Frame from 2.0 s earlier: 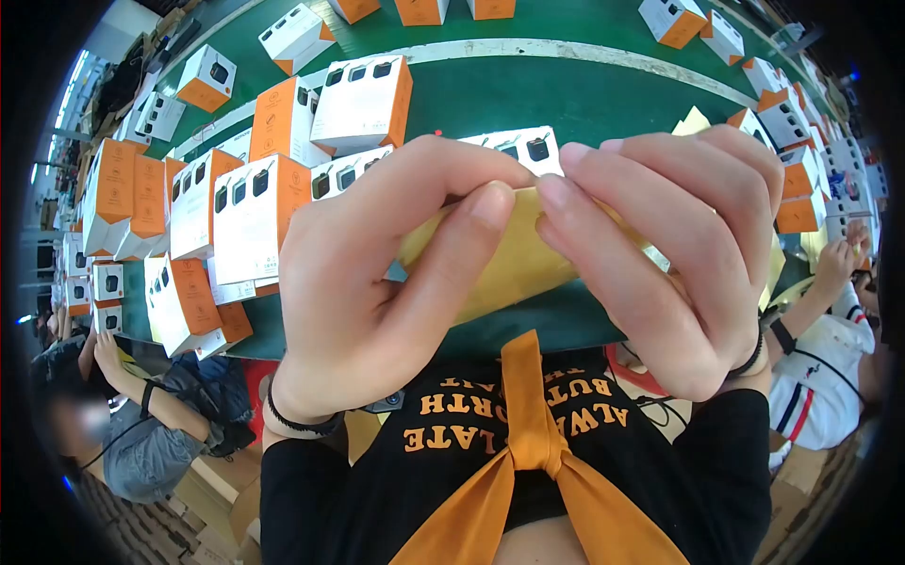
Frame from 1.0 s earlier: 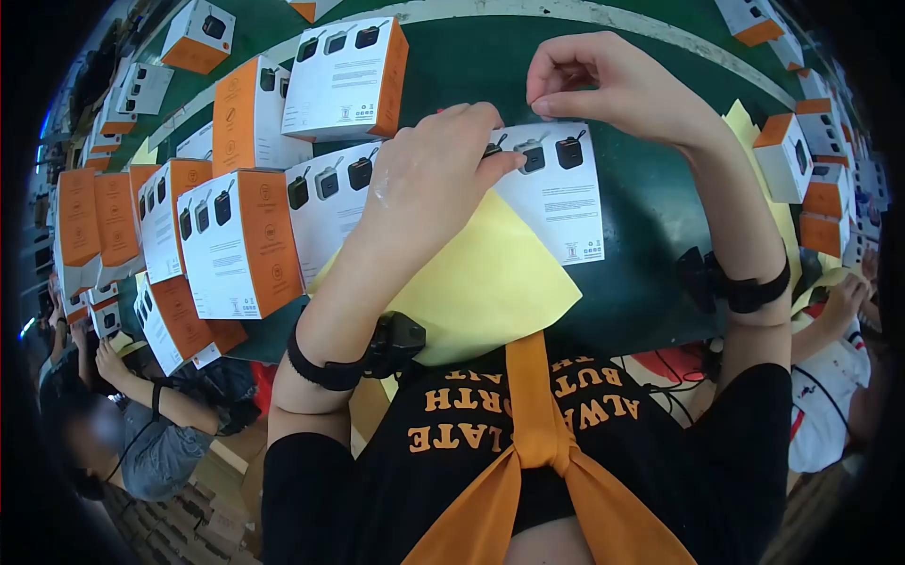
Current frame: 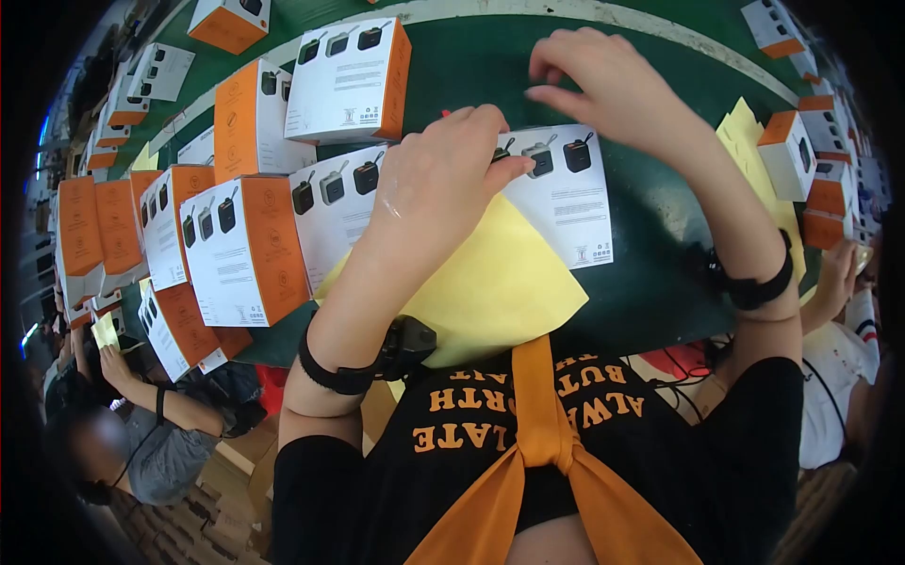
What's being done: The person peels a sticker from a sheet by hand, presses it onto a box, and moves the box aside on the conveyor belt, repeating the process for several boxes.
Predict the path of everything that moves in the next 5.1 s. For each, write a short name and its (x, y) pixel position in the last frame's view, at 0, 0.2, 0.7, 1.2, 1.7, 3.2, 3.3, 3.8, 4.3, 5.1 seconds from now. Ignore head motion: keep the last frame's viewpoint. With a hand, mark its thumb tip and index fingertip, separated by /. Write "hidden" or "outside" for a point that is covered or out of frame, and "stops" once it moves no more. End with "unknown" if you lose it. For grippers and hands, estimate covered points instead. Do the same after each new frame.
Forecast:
yellow sticker sheet: (488, 282) (483, 288) (434, 375) (388, 375) (355, 350) (557, 515) (557, 517) (517, 513) (539, 319) (488, 284)
white and orange box: (560, 198) (560, 199) (535, 198) outside outside outside outside outside outside hidden
white and orange box: outside outside outside outside outside outside outside outside outside (546, 201)
clear round sticker: hidden hidden hidden hidden hidden hidden hidden hidden (576, 403) (529, 123)
left hand: (522, 165)/(493, 138) (523, 165)/(486, 142) (461, 231)/(423, 140) (374, 220)/(339, 140) (358, 212)/(326, 136) (509, 519)/(506, 509) (516, 511)/(508, 495) (484, 512)/(523, 442) (466, 237)/(502, 225) (517, 161)/(482, 140)
right hand: (541, 104)/(547, 93) (569, 123)/(571, 113) (543, 266)/(502, 134) unknown

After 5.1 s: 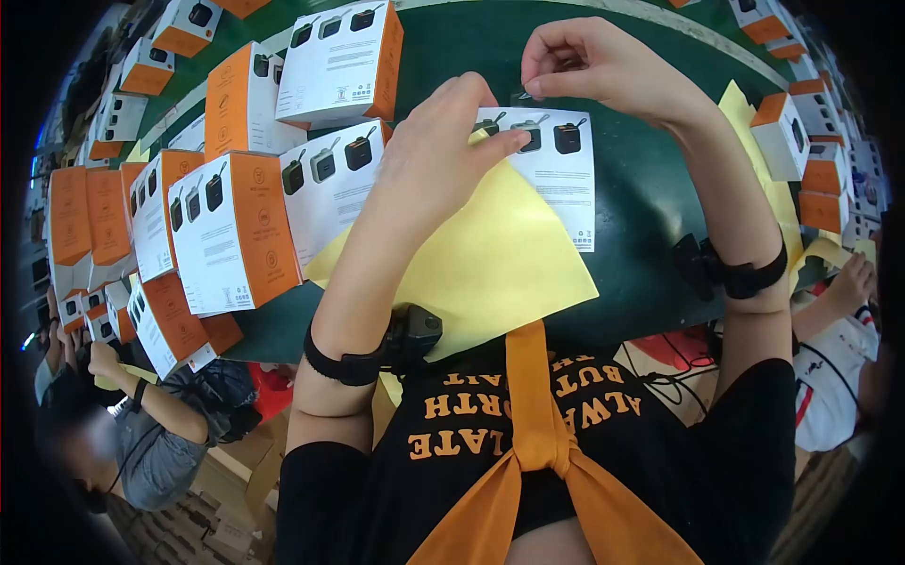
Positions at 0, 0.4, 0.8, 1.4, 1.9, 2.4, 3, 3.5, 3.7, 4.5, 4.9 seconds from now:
yellow sticker sheet: (488, 261) (488, 263) (487, 261) (491, 260) (493, 265) (461, 337) (393, 355) (391, 350) (511, 377) (493, 426) (531, 360)
white and orange box: (546, 172) (546, 172) (548, 175) (551, 173) (568, 175) (545, 218) outside stops
white and orange box: hidden hidden hidden hidden outside outside outside outside outside (531, 255) (541, 244)
left hand: (515, 134)/(479, 115) (517, 136)/(480, 115) (519, 135)/(480, 112) (522, 135)/(483, 115) (520, 139)/(478, 96) (502, 244)/(483, 135) (380, 199)/(337, 124) (314, 135)/(267, 53) (510, 204)/(391, 27) (331, 243)/(330, 147) (196, 259)/(176, 145)
right hand: (535, 92)/(536, 88) (530, 95)/(532, 90) (530, 89)/(534, 85) (532, 104)/(530, 98) (525, 99)/(541, 92) (531, 250)/(521, 120) outside unknown

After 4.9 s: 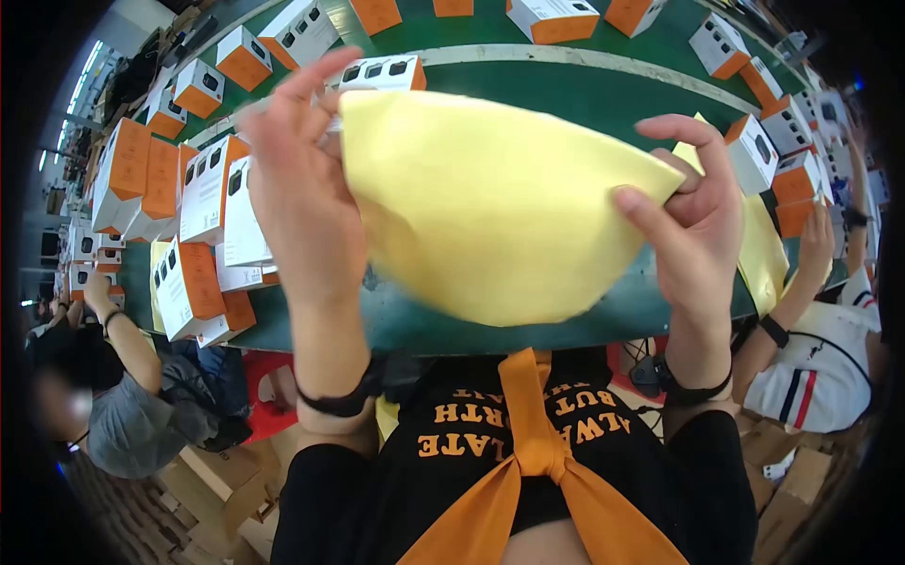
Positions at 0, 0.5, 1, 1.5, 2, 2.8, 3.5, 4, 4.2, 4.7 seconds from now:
yellow sticker sheet: (495, 205) (476, 218) (509, 226) (544, 262) (551, 268) (559, 266) (463, 246) (465, 240) (465, 242) (427, 240)
white and orange box: (512, 191) (519, 172) (526, 152) (526, 152) (526, 152) (526, 152) (543, 205) (545, 202) (545, 205) (515, 197)
clear round sticker: hidden hidden hidden hidden hidden (593, 188) (541, 142) (525, 148) hidden hidden
left hand: (337, 108)/(330, 73) (372, 170)/(333, 137) (453, 213)/(436, 182) (530, 231)/(528, 175) (525, 233)/(525, 207) (529, 194)/(538, 186) (513, 166)/(497, 147) (516, 169)/(499, 152) (517, 171)/(500, 154) (454, 156)/(444, 119)
right hand: (611, 206)/(633, 126) (569, 192)/(578, 103) (564, 210)/(572, 150) (567, 231)/(565, 202) (591, 236)/(590, 203) (597, 208)/(603, 194) (548, 128)/(551, 128) (533, 146)/(538, 143) (538, 145)/(539, 139) (530, 264)/(509, 161)

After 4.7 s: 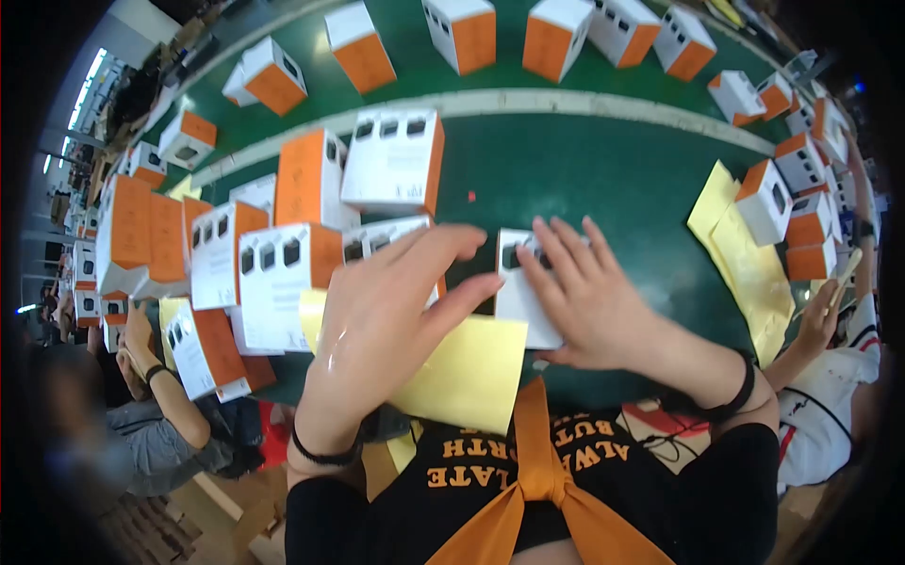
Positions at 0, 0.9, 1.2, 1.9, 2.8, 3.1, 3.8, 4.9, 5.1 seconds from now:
yellow sticker sheet: (460, 370) (458, 345) (446, 359) (482, 409) (480, 358) (477, 320) (446, 389) (564, 427) (571, 415)
white and orange box: (534, 287) (549, 6) (570, 9) (570, 9) (570, 9) (618, 30) (597, 31) hidden hidden
white and orange box: (460, 31) (460, 31) (508, 8) (525, 238) stops
left hand: (482, 281)/(472, 238) (481, 262)/(471, 225) (474, 275)/(465, 239) (507, 295)/(500, 275) (480, 277)/(477, 247) (457, 246)/(453, 221) (426, 267)/(421, 253) (555, 391)/(553, 382) (558, 351)/(553, 351)
right hand: (545, 346)/(530, 252) (537, 14)/outside (495, 19)/outside (525, 135)/(531, 96) (613, 75)/(610, 57) (592, 20)/outside (579, 15)/outside (609, 368)/(611, 359) (618, 341)/(621, 339)

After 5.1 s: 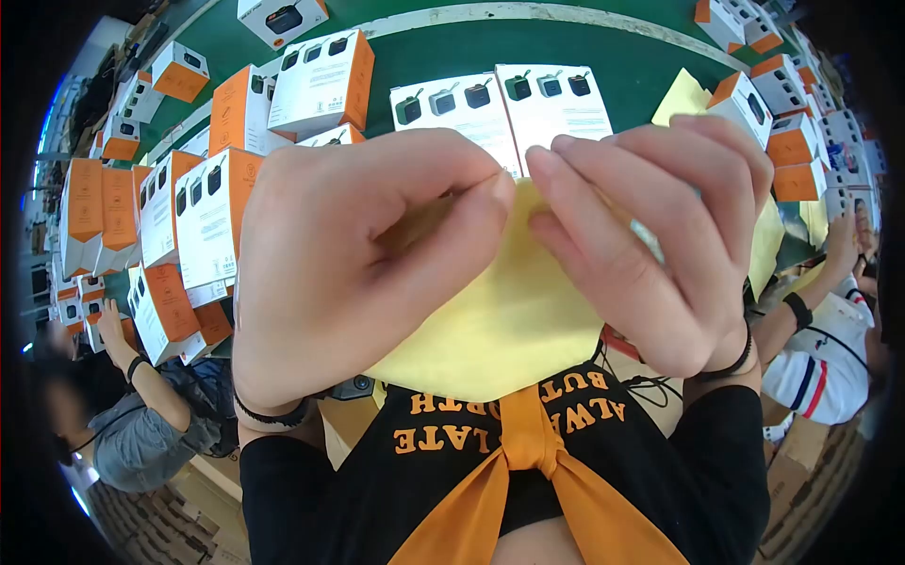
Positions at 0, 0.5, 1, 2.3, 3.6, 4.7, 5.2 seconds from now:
yellow sticker sheet: (502, 311) (512, 240) (505, 184) (484, 161) (450, 216) (429, 211) (441, 205)
clear round sticker: hidden hidden hidden hidden hidden (483, 125) (507, 27)
left hand: (463, 207)/(463, 214) (500, 122)/(489, 117) (515, 98)/(508, 73) (472, 57)/(461, 24) (388, 162)/(382, 126) (414, 122)/(418, 117) (424, 105)/(414, 80)
right hand: (566, 206)/(554, 176) (638, 107)/(638, 89) (562, 55)/(561, 55) (592, 181)/(557, 79) (514, 129)/(511, 116) (527, 148)/(506, 124) (517, 17)/(510, 6)

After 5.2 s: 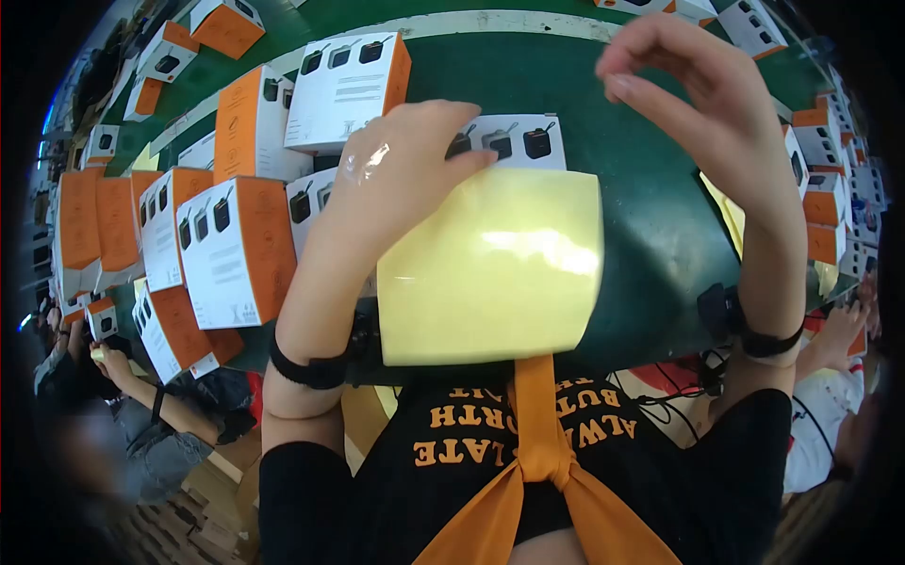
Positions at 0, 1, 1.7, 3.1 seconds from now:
yellow sticker sheet: (488, 266) (490, 240) (490, 248) (517, 400)
white and orange box: (512, 145) (513, 165) (514, 162) hidden
clear round sticker: (608, 93) (498, 110) hidden hidden
left hand: (479, 146)/(467, 111) (476, 160)/(467, 134) (476, 161)/(460, 126) (502, 350)/(498, 331)
right hand: (623, 83)/(617, 66) (506, 106)/(509, 102) (508, 128)/(512, 117) (600, 323)/(602, 303)

